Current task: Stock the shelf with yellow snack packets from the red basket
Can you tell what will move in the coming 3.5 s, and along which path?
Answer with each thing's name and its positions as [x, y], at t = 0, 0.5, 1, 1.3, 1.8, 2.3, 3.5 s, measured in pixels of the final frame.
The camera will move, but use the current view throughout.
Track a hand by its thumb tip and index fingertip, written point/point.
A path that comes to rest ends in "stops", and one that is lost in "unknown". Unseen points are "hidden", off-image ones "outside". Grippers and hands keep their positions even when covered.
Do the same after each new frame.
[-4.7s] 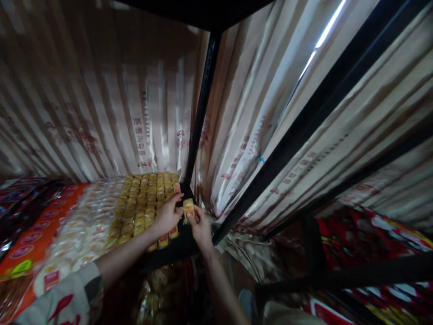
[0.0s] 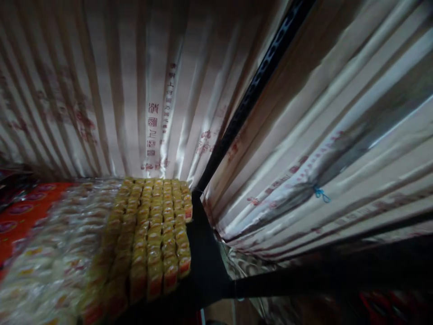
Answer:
yellow snack packet: hidden hidden hidden outside outside [209, 290] [194, 218]

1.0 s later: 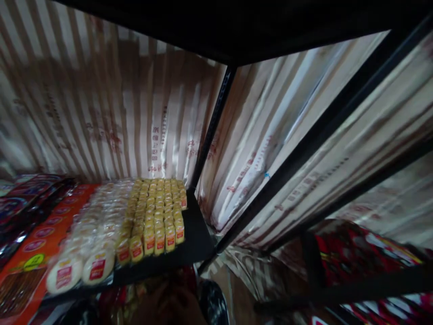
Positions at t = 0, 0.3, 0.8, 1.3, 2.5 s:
yellow snack packet: hidden [174, 289] [184, 264] [193, 236] [187, 203]
left hand: [173, 307]/[175, 288] [171, 283]/[168, 265] [182, 256]/[178, 244] [190, 232]/[192, 222] [181, 202]/[186, 204]
right hand: [168, 293]/[168, 294] [184, 279]/[178, 280] [193, 263]/[190, 263] [199, 242]/[199, 233] [185, 209]/[189, 203]

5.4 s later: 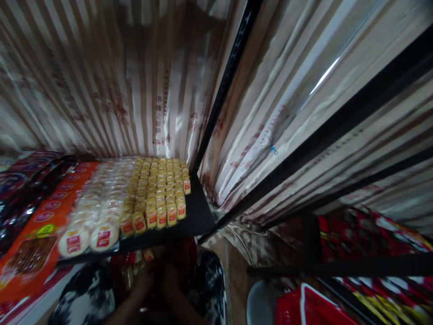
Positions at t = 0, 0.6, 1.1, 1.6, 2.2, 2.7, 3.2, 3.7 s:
yellow snack packet: hidden [181, 257] [182, 244] [192, 221] [191, 192] [189, 191] stops
left hand: [154, 269]/[161, 266] [177, 269]/[178, 264] [178, 260]/[177, 253] unknown
right hand: [156, 265]/[149, 266] [184, 248]/[185, 238] [180, 255]/[179, 247] [194, 227]/[191, 215] [193, 196]/[193, 190] [191, 193]/[190, 188] stops

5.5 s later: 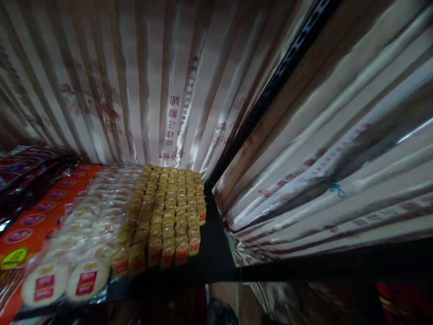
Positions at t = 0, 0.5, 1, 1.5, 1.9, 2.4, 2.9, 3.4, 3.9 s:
yellow snack packet: hidden hidden hidden [183, 324] [209, 303] [215, 244] [207, 224] stops

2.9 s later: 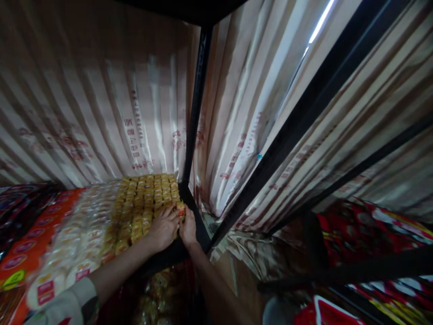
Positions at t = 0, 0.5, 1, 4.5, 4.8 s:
left hand: [178, 225]/[182, 221] [180, 222]/[183, 217] [181, 222]/[183, 214] [147, 306]/[148, 300] [147, 316]/[150, 303]
right hand: [182, 219]/[184, 204] [182, 222]/[182, 203] [183, 218]/[179, 205] [151, 305]/[154, 298] [161, 299]/[167, 286]

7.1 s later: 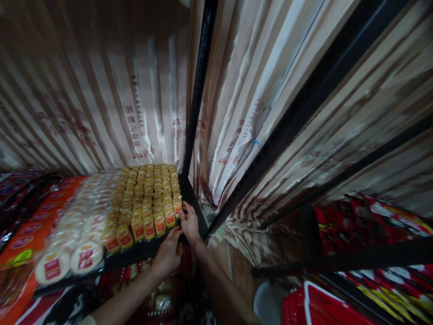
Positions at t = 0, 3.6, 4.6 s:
yellow snack packet: [178, 209] [176, 220] [176, 220]
yellow snack packet: hidden [172, 250] [174, 264]
left hand: [178, 246]/[185, 232] [163, 256]/[167, 250] [166, 254]/[170, 267]
right hand: [182, 211]/[182, 201] [192, 304]/[182, 287] [182, 261]/[188, 235]

